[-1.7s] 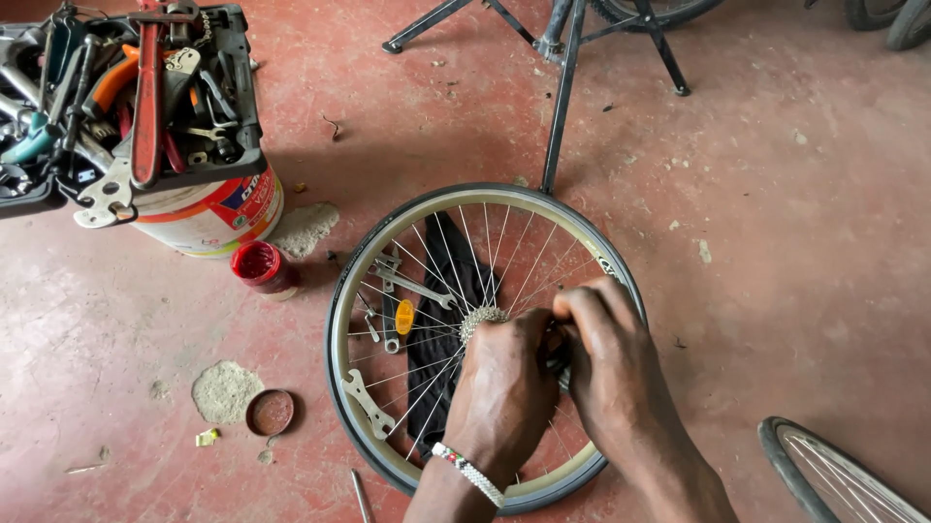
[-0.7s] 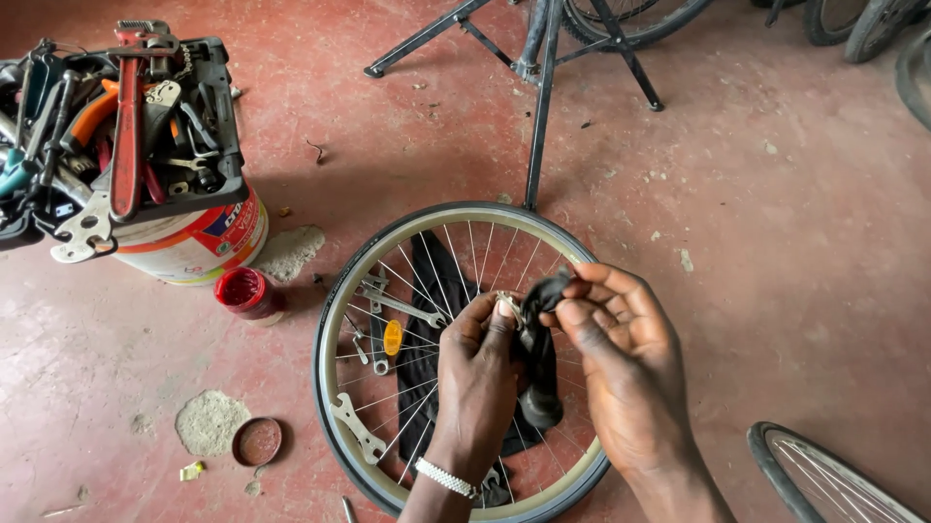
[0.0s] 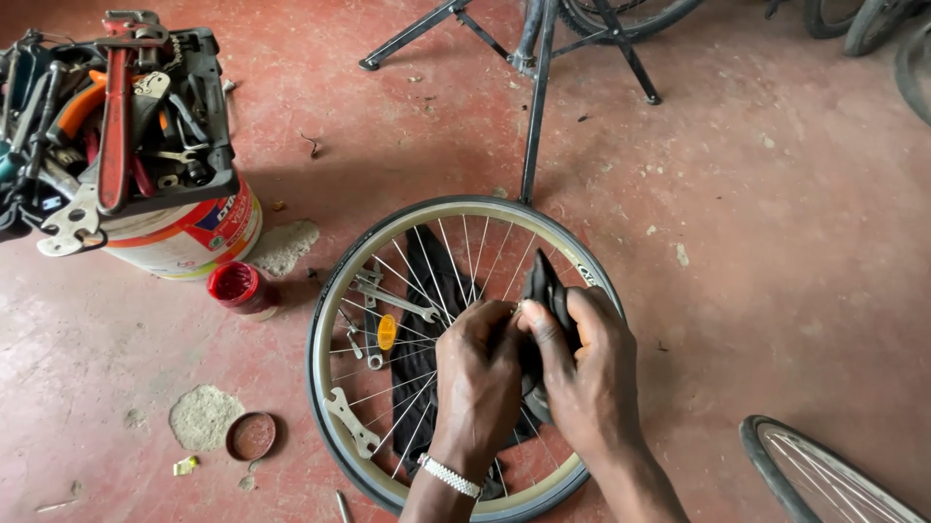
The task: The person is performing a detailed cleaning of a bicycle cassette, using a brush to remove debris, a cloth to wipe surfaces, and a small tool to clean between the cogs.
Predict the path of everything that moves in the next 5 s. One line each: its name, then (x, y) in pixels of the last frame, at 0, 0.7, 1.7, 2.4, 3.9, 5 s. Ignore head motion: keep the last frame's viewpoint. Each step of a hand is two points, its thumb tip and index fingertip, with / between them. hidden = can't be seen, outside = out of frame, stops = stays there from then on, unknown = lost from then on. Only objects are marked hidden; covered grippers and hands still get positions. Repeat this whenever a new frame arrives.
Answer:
small silver toothed sprocket: (518, 311) (533, 311) (508, 301) (516, 294) (543, 310) (536, 304)
small black wiping rag: (543, 320) (550, 327) (527, 337) (533, 328) (541, 361) (536, 344)
left hand: (525, 322)/(533, 324) (532, 317)/(544, 320) (505, 297)/(511, 289) (523, 310)/(515, 298) (557, 330)/(543, 308) (529, 319)/(533, 316)
right hand: (528, 311)/(530, 329) (564, 293)/(552, 320) (532, 290)/(533, 295) (527, 316)/(538, 300) (549, 320)/(547, 308) (536, 323)/(549, 316)

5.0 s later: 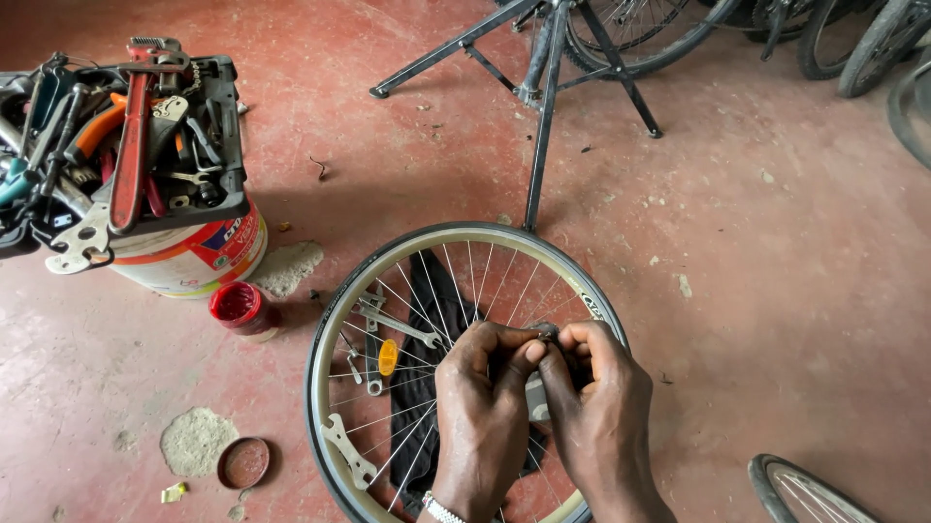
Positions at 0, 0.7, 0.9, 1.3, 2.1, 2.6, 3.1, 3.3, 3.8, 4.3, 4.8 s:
small silver toothed sprocket: (545, 337) (548, 347) (543, 335) (549, 343) (549, 339) (546, 338) (543, 348) (553, 330) (535, 331) (517, 332) (530, 333)
left hand: (539, 353)/(543, 350) (540, 356)/(539, 356) (537, 350)/(537, 351) (542, 351)/(540, 348) (549, 365)/(553, 343) (545, 360)/(545, 338) (543, 359)/(543, 344) (552, 358)/(552, 334) (535, 371)/(552, 349) (518, 338)/(538, 306) (522, 339)/(545, 334)
right hand: (545, 357)/(557, 349) (549, 367)/(550, 339) (548, 355)/(559, 339) (547, 355)/(548, 338) (561, 357)/(560, 335) (555, 354)/(561, 344) (549, 358)/(541, 341) (566, 341)/(572, 326) (562, 362)/(542, 351) (596, 340)/(579, 292) (543, 349)/(549, 311)

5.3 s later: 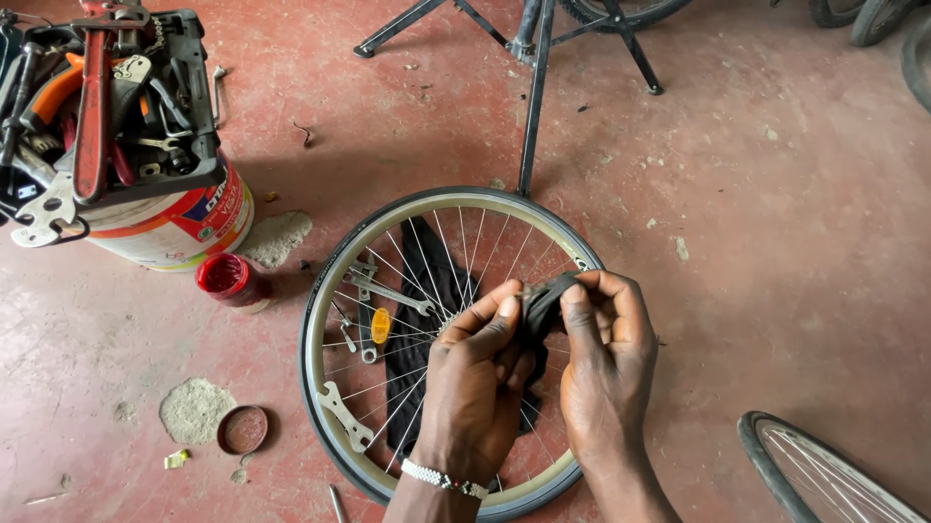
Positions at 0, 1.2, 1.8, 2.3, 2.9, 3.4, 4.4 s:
small silver toothed sprocket: (528, 295) (537, 301) (530, 289) (519, 275) (538, 271) (535, 268) (514, 306)
small black wiping rag: (543, 320) (561, 341) (560, 340) (542, 365) (545, 361) stops
left hand: (508, 305)/(524, 286) (507, 300)/(516, 281) (496, 294)/(506, 267) (489, 291)/(493, 267) (522, 297)/(520, 277) stops
right hand: (574, 297)/(569, 285) (585, 285)/(547, 287) (610, 272)/(558, 278) (545, 303)/(531, 282) (563, 296)/(545, 284) (581, 292)/(561, 290) (572, 292)/(560, 295)

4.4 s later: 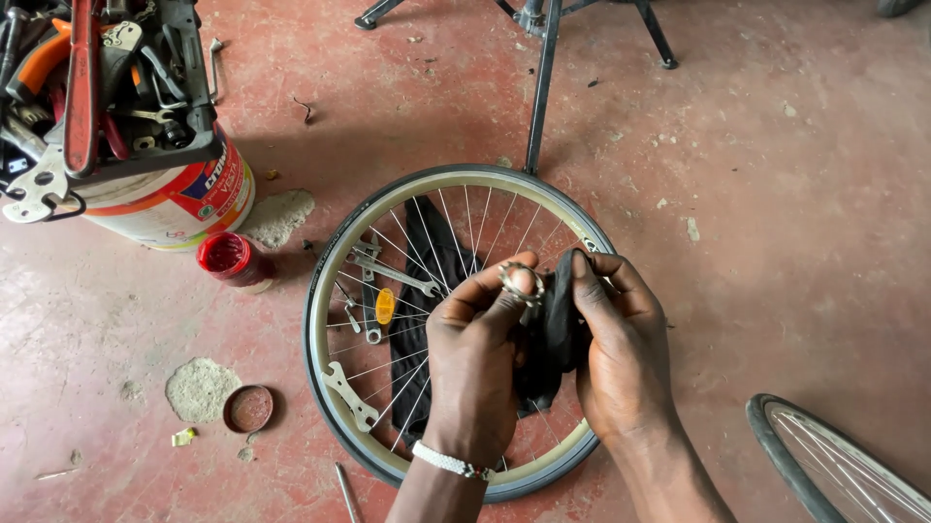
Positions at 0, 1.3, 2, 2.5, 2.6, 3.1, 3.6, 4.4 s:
small silver toothed sprocket: (521, 285) (562, 299) (562, 291) (563, 284) (567, 285) (559, 294) (557, 293) (538, 278)
left hand: (522, 278)/(532, 259) (540, 294)/(541, 269) (537, 293)/(542, 292) (543, 290)/(552, 282) (542, 288)/(554, 288) (529, 285)/(543, 288) (534, 290)/(549, 273) (514, 285)/(521, 284)
right hand: (581, 270)/(568, 273) (559, 303)/(552, 275) (555, 303)/(541, 277) (570, 293)/(561, 290) (571, 294)/(565, 289) (557, 301)/(548, 293) (566, 307)/(546, 285) (581, 274)/(533, 282)

